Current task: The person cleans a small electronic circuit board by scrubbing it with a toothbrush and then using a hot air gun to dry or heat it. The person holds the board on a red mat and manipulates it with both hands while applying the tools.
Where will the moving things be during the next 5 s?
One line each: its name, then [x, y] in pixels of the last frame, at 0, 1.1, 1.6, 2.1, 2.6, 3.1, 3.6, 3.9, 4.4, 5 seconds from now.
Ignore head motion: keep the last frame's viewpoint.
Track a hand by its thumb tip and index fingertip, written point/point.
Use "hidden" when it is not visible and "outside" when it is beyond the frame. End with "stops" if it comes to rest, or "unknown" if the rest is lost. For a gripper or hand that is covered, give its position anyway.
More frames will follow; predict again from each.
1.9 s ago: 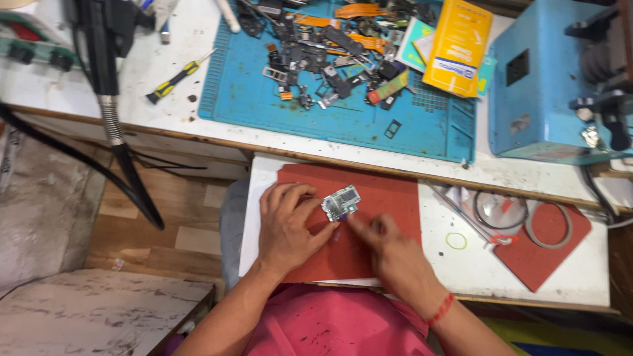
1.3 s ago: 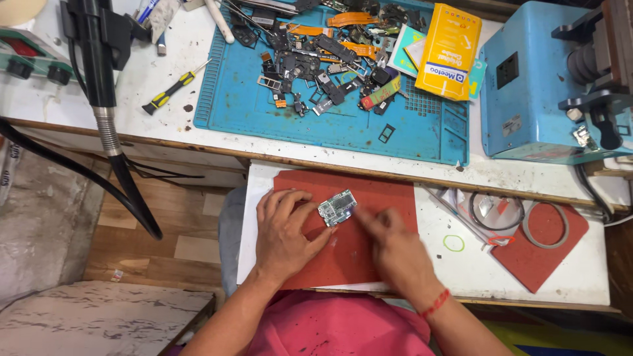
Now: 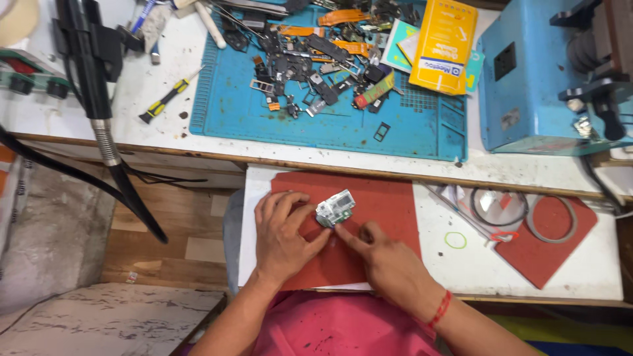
purple toothbrush: [327, 222] [337, 213] [332, 219] [338, 215] [347, 200] [349, 201] [343, 195] [331, 216] [338, 221] [347, 195]
right hand: [373, 256]/[338, 223] [373, 243]/[343, 217] [378, 246]/[342, 220] [374, 245]/[348, 218] [383, 229]/[358, 200] [383, 239]/[360, 202] [381, 225]/[355, 195] [376, 243]/[341, 215] [380, 255]/[347, 221] [384, 232]/[362, 200]

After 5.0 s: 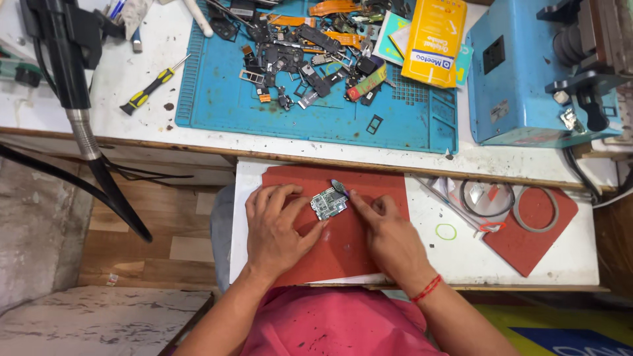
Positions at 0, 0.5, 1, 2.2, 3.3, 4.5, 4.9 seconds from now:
purple toothbrush: [341, 189] [344, 187] [339, 196] [331, 208] [353, 189] [321, 197] [321, 206]
right hand: [379, 226]/[356, 194] [372, 222]/[355, 190] [369, 231]/[349, 200] [371, 244]/[341, 213] [382, 222]/[363, 193] [362, 231]/[334, 202] [365, 243]/[334, 211]

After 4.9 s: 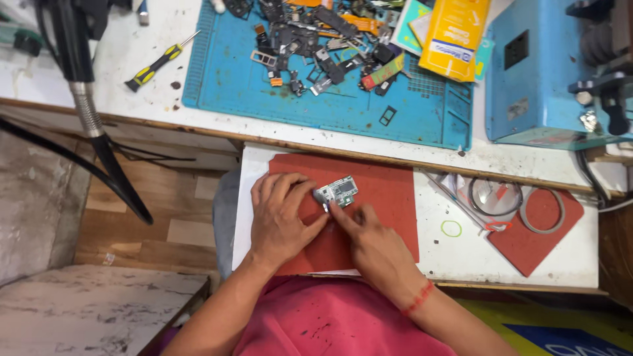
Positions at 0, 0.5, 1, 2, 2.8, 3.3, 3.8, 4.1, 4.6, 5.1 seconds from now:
purple toothbrush: [322, 199] [336, 201] [339, 203] [349, 182] [337, 208] [325, 206] [323, 205] [327, 199] [335, 200] [347, 183]
right hand: [365, 238]/[335, 204] [369, 239]/[345, 208] [376, 239]/[348, 206] [377, 216]/[361, 186] [372, 249]/[347, 210] [363, 242]/[333, 209] [368, 237]/[333, 205] [367, 235]/[336, 202] [371, 232]/[343, 201] [376, 218]/[357, 186]

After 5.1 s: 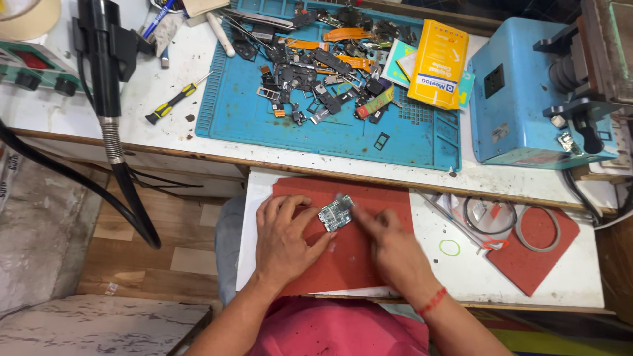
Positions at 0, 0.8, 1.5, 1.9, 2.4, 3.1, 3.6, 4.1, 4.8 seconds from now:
small green circuit board: [337, 213] [339, 213] [339, 213] [339, 211] [339, 211] [339, 212] [337, 216] [344, 228] [367, 233]
purple toothbrush: [348, 203] [340, 218] [347, 206] [341, 215] [345, 208] [349, 216] [335, 229] [346, 241] [349, 241]
left hand: [331, 237]/[317, 212] [332, 235]/[319, 212] [334, 236]/[319, 212] [332, 235]/[319, 212] [333, 235]/[319, 213] [335, 234]/[322, 209] [334, 242]/[320, 211] [332, 245]/[324, 218] [337, 250]/[326, 219]
right hand: [377, 236]/[357, 205] [377, 251]/[348, 219] [378, 237]/[356, 210] [374, 245]/[349, 218] [376, 235]/[355, 210] [382, 250]/[359, 219] [375, 259]/[345, 232] [388, 266]/[359, 242] [385, 256]/[356, 234]

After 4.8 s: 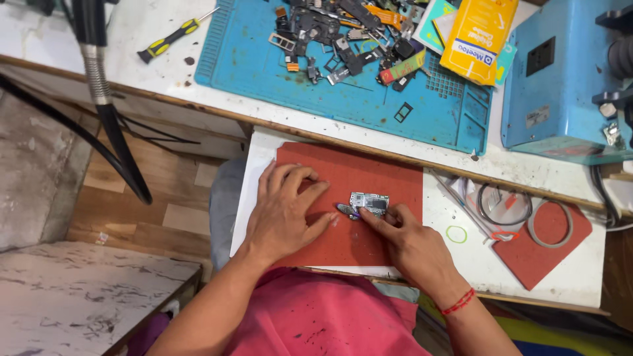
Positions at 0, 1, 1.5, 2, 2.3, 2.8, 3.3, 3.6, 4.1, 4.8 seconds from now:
small green circuit board: [369, 205] [373, 205] [328, 210] [327, 205] [330, 196] stops
purple toothbrush: [348, 211] [394, 197] [356, 208] [338, 207] [338, 198] [344, 185] [345, 192] [332, 204] stops
left hand: [335, 219]/[328, 184] [369, 223]/[356, 189] [337, 230]/[318, 197] [329, 220]/[312, 195] [332, 215]/[314, 189] [328, 222]/[315, 193] [328, 219]/[312, 190] [327, 219]/[313, 192] [326, 219]/[313, 192] [326, 219]/[315, 181]
right hand: [384, 231]/[357, 204] [415, 247]/[402, 206] [387, 257]/[368, 216] [372, 255]/[345, 210] [368, 238]/[347, 203] [376, 224]/[357, 190] [375, 230]/[353, 193] [367, 246]/[340, 211] [369, 243]/[343, 208] [367, 238]/[337, 209]

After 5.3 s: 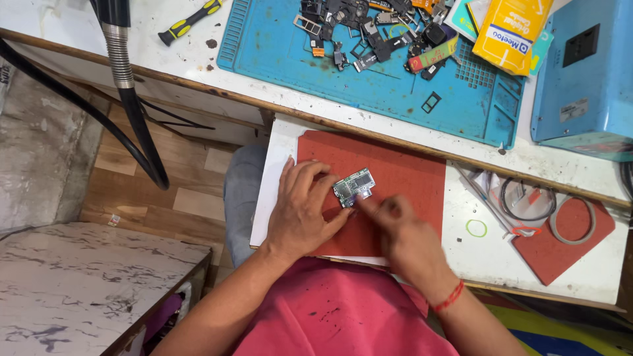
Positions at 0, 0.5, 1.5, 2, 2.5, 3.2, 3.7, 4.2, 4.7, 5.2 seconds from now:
small green circuit board: [354, 187] [355, 188] [355, 187] [352, 187] [354, 187] [354, 182] [362, 193] [362, 193] [362, 193] [365, 179]
purple toothbrush: [349, 195] [366, 186] [372, 185] [366, 192] [356, 196] [342, 198] [352, 196] [362, 194] [353, 183] [356, 173]
left hand: [348, 213]/[335, 176] [349, 213]/[336, 186] [349, 210]/[334, 185] [351, 210]/[334, 184] [347, 208]/[334, 182] [343, 208]/[332, 180] [420, 292]/[405, 220] outside/[454, 295] outside/[513, 344] [364, 206]/[354, 165]
right hand: [388, 230]/[360, 198] [398, 225]/[375, 191] [408, 224]/[387, 191] [392, 234]/[377, 198] [391, 234]/[365, 197] [382, 236]/[352, 202] [379, 220]/[363, 203] [378, 212]/[360, 184] [382, 214]/[364, 186] [382, 208]/[367, 178]

